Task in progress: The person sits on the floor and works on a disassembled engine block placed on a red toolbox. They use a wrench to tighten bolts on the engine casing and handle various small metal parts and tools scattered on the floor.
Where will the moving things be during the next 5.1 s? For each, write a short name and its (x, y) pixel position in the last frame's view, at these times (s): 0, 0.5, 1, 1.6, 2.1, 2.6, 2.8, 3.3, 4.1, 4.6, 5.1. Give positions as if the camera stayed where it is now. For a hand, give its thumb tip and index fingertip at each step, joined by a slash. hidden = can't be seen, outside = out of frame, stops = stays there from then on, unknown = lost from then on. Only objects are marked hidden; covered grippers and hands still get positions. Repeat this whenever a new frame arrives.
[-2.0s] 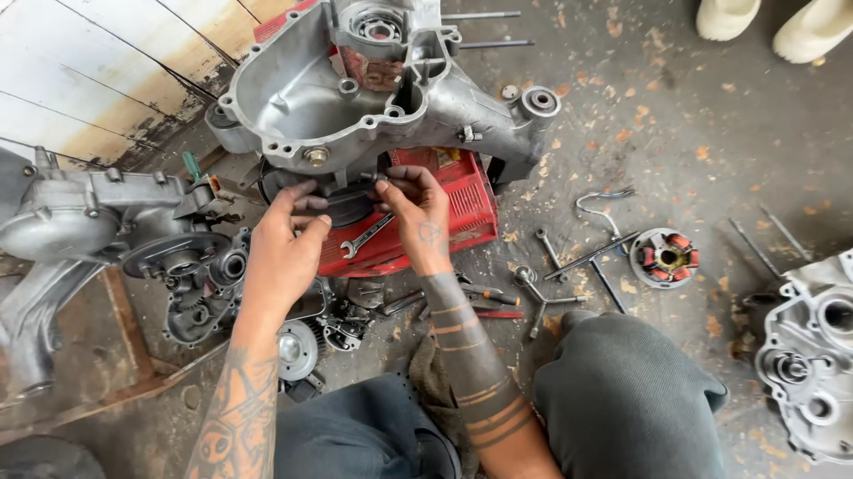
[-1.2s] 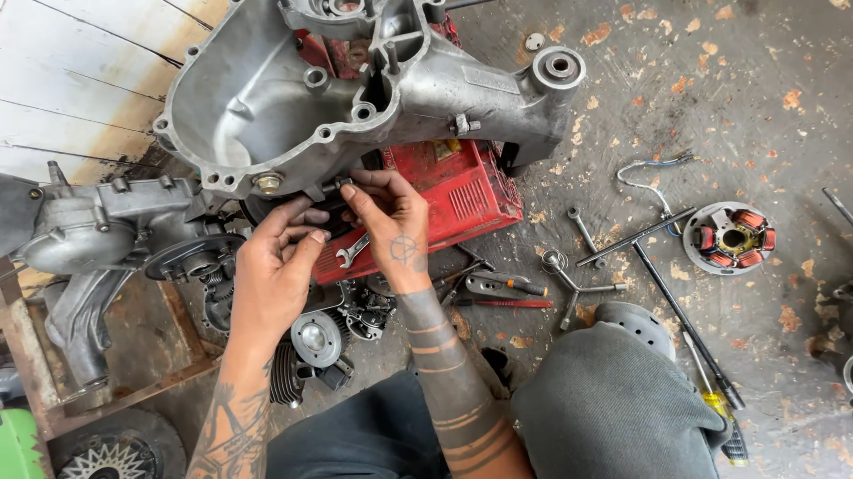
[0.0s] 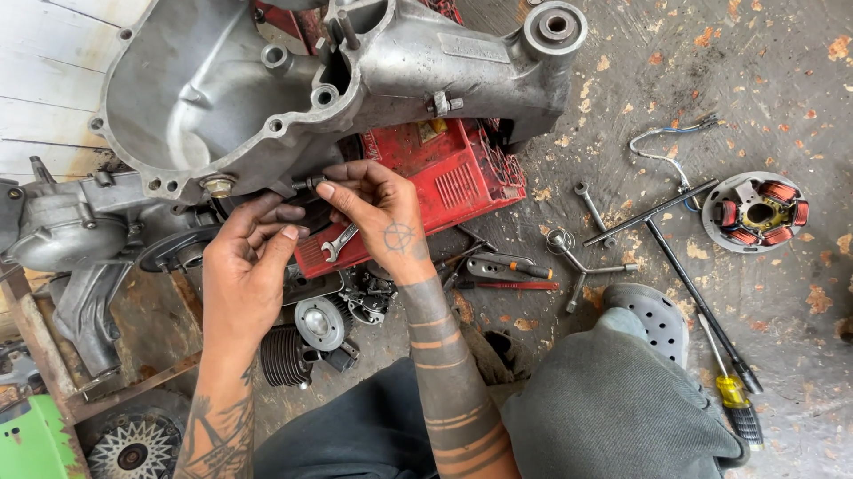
small metal bolt: (307, 184) (302, 179) (297, 174) (302, 176) (303, 175) (313, 172) (306, 174) (301, 179) (290, 174) hidden hidden
left hand: (293, 232)/(286, 201) (296, 231)/(285, 194) (303, 234)/(285, 189) (303, 235)/(285, 191) (300, 233)/(284, 189) (305, 234)/(286, 188) (301, 237)/(284, 190) (303, 236)/(284, 193) (312, 244)/(279, 188) (318, 314)/(316, 257) (329, 369)/(339, 307)
right hand: (323, 189)/(328, 175) (315, 172)/(329, 186) (307, 150)/(333, 197) (316, 175)/(331, 191) (321, 173)/(335, 204) (328, 163)/(339, 168) (322, 175)/(324, 164) (317, 155)/(329, 193) (307, 164)/(319, 181) (518, 157)/(522, 163) (542, 265)/(545, 259)

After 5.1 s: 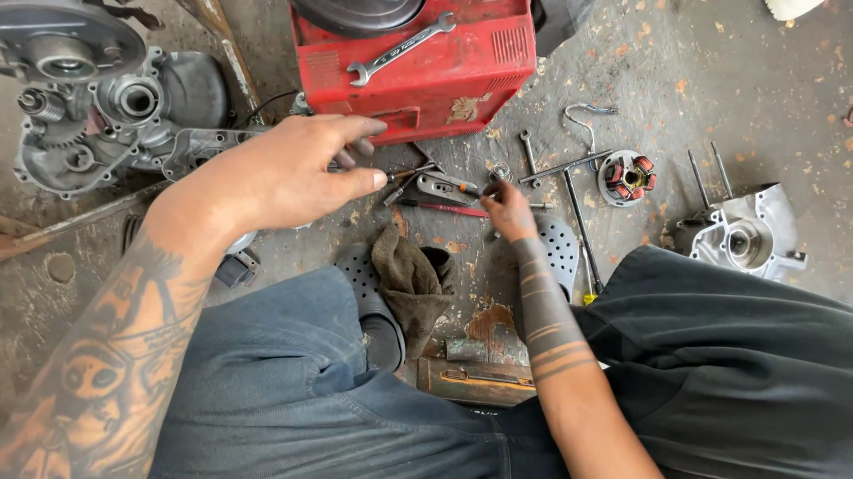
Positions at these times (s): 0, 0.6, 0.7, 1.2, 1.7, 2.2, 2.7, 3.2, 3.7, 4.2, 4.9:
silver open-end wrench: (401, 49) (401, 49) (401, 49) (401, 49) (401, 49) (401, 49) (401, 49) (419, 42) (419, 47) (477, 97) outside
left hand: (368, 184)/(373, 133) (396, 176)/(400, 123) (413, 177)/(418, 121) (419, 172)/(423, 124) (417, 166)/(420, 115) (410, 167)/(408, 115) (409, 147)/(418, 107) (376, 102)/(373, 40) (387, 98)/(380, 88) (401, 151)/(418, 140) (371, 119)/(406, 65)
right hand: (484, 200)/(485, 197) (467, 226)/(469, 223) (478, 224)/(479, 221) (527, 194)/(552, 180) (526, 190)/(544, 176) (512, 183)/(528, 168) (459, 203)/(457, 182) (464, 172)/(465, 152) (455, 162)/(457, 144) (458, 124)/(445, 94) (501, 20)/outside

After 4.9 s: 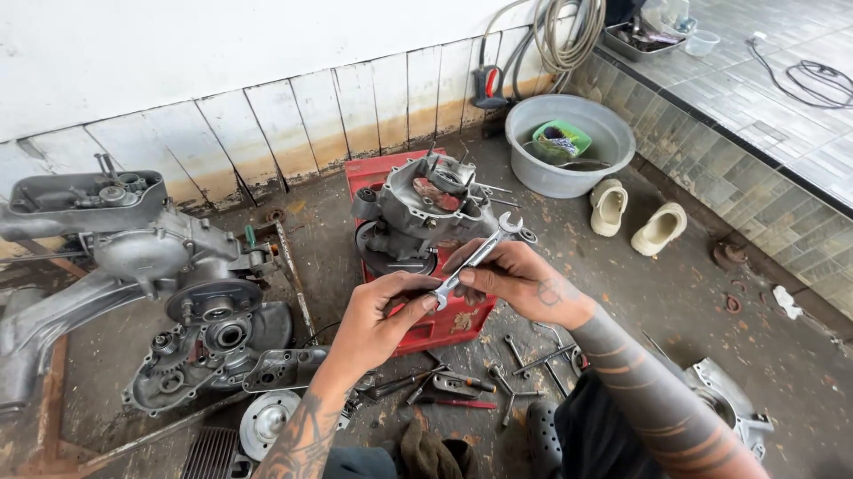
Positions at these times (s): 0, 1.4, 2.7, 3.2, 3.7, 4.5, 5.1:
silver open-end wrench: (476, 259) (458, 267) (432, 281) (430, 280) (438, 277) (459, 258) (461, 231)
left hand: (433, 299)/(442, 285) (412, 252)/(417, 251) (420, 274)/(411, 256) (419, 277)/(411, 255) stops
right hand: (464, 275)/(450, 270) (465, 277)/(459, 274) (431, 286)/(433, 284) (427, 286)/(430, 277) (432, 276)/(436, 276) (461, 251)/(452, 247) (453, 232)/(450, 232)

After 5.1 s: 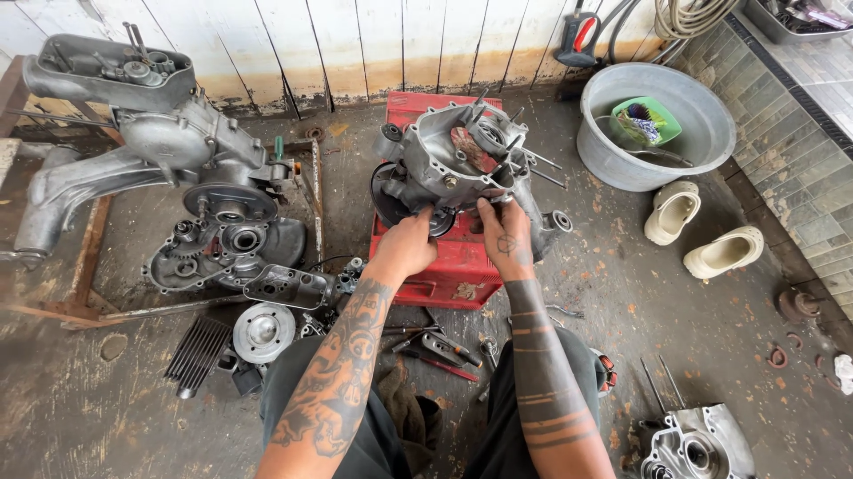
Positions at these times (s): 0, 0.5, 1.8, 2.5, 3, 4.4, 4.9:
silver open-end wrench: (490, 201) (480, 222) (448, 248) (449, 246) (446, 247) (504, 229) (462, 255)
left hand: (427, 241)/(430, 216) (425, 244)/(422, 234) (419, 205)/(412, 203) stops
right hand: (481, 201)/(478, 200) (492, 220)/(486, 223) (446, 253)/(452, 247) (444, 257)/(452, 250) (441, 250)/(452, 243) (499, 229)/(501, 226) (466, 267)/(465, 250)

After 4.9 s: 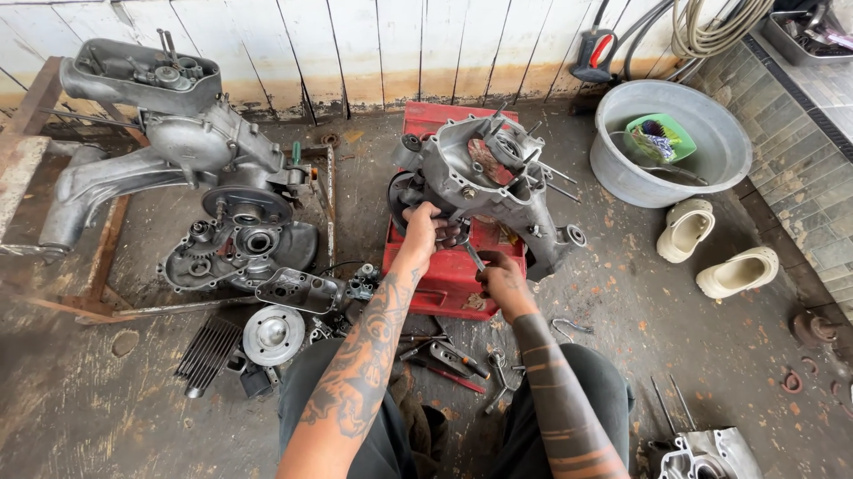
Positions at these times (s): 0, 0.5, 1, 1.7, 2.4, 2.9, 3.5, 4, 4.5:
silver open-end wrench: (476, 262) (480, 267) (468, 254) (466, 254) (472, 249) (488, 241) (422, 248) (434, 238) (436, 234)
left hand: (439, 210)/(426, 210) (440, 209)/(426, 210) (441, 211)/(427, 211) (442, 210)/(429, 211) (441, 210)/(429, 211) (449, 220)/(428, 219) (432, 216)/(433, 222) (450, 231)/(449, 224) (454, 231)/(455, 224)
right hand: (480, 273)/(479, 257) (480, 268)/(482, 258) (469, 269)/(477, 254) (459, 267)/(469, 252) (471, 251)/(480, 242) (488, 250)/(489, 231) (479, 226)/(480, 222) (478, 220)/(482, 225) (478, 220)/(472, 223)

